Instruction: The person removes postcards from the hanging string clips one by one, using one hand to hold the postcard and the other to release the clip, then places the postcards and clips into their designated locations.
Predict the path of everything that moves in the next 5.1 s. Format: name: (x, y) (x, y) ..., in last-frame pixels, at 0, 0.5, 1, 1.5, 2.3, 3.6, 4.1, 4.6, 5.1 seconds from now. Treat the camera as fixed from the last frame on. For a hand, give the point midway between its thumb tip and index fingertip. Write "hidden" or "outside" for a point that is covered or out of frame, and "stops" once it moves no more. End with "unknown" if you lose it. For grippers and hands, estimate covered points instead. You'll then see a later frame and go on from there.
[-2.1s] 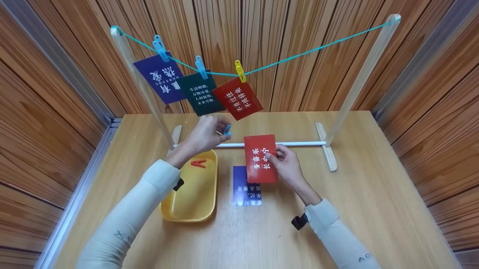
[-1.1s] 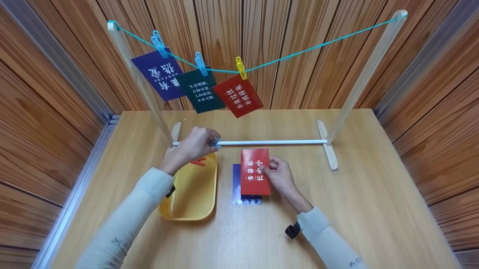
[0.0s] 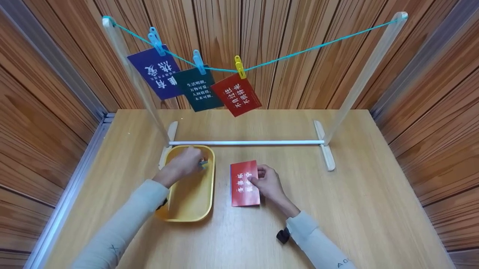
blue clothespin: (203, 164) (201, 167) (199, 168) (200, 167) (198, 168) (192, 169) stops
left hand: (210, 165) (205, 168) (202, 168) (200, 167) (201, 167) (214, 137) (221, 119) (231, 93) (241, 77)
right hand: (255, 174) (257, 177) (258, 177) (257, 176) (256, 175) (258, 154) (256, 139) (255, 123) (254, 109)

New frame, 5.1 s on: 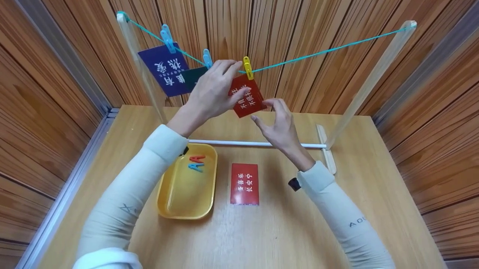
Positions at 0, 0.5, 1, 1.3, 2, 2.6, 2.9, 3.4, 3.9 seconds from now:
left hand: (249, 78) (254, 66) (256, 65) (255, 66) (253, 63) (255, 66) (257, 64) (257, 64) (254, 52)
right hand: (260, 110) (256, 97) (254, 88) stops

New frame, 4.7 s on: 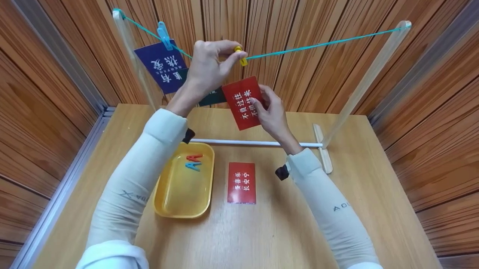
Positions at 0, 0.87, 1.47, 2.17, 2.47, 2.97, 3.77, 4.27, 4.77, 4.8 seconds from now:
red postcard (不负过往 不惧将来): (244, 103) (247, 112) (248, 120) (247, 131) (246, 137) (245, 149) (247, 167) (245, 175) (243, 179) (243, 179)
yellow clothespin: (241, 56) (236, 78) (234, 88) (231, 103) (228, 111) (223, 121) (214, 140) (208, 152) (204, 164) (204, 165)
left hand: (248, 53) (244, 78) (240, 89) (239, 104) (236, 113) (233, 122) (225, 143) (218, 153) (211, 168) (210, 168)
right hand: (254, 94) (256, 103) (257, 112) (256, 121) (256, 128) (255, 140) (257, 159) (255, 168) stops

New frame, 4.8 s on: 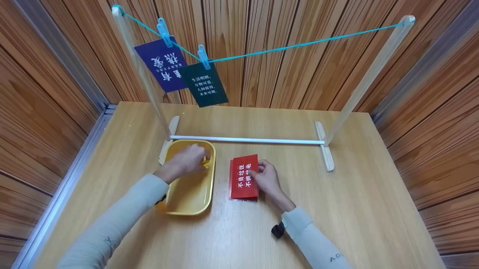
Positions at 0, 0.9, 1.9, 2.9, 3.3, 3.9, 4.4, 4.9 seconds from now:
yellow clothespin: (205, 162) (201, 168) (199, 169) (197, 170) stops
left hand: (212, 166) (200, 170) (198, 170) (199, 169) (200, 166) (208, 155) (213, 131) (209, 96)
right hand: (254, 168) (255, 172) (257, 172) (257, 171) (259, 166) (254, 161) (252, 156) (253, 135)

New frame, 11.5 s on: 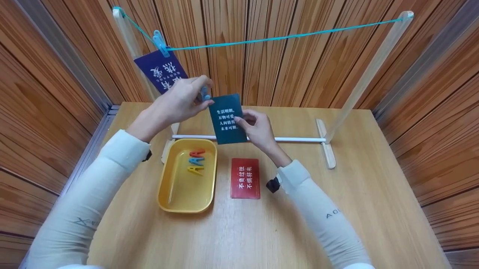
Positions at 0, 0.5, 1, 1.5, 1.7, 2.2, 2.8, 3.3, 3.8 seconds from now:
dark green postcard: (228, 119) (229, 129) (234, 143) (236, 154) (238, 160) (244, 169) (246, 174) (244, 177) (244, 179)
light blue clothespin: (205, 93) (202, 111) (200, 133) (199, 150) (199, 158) (196, 169) (198, 175) stops
left hand: (217, 97) (211, 114) (212, 137) (208, 156) (208, 162) (203, 171) (204, 175) stops
right hand: (238, 116) (241, 127) (244, 141) (247, 148) (248, 154) (254, 163) (256, 168) (257, 173) (257, 173)

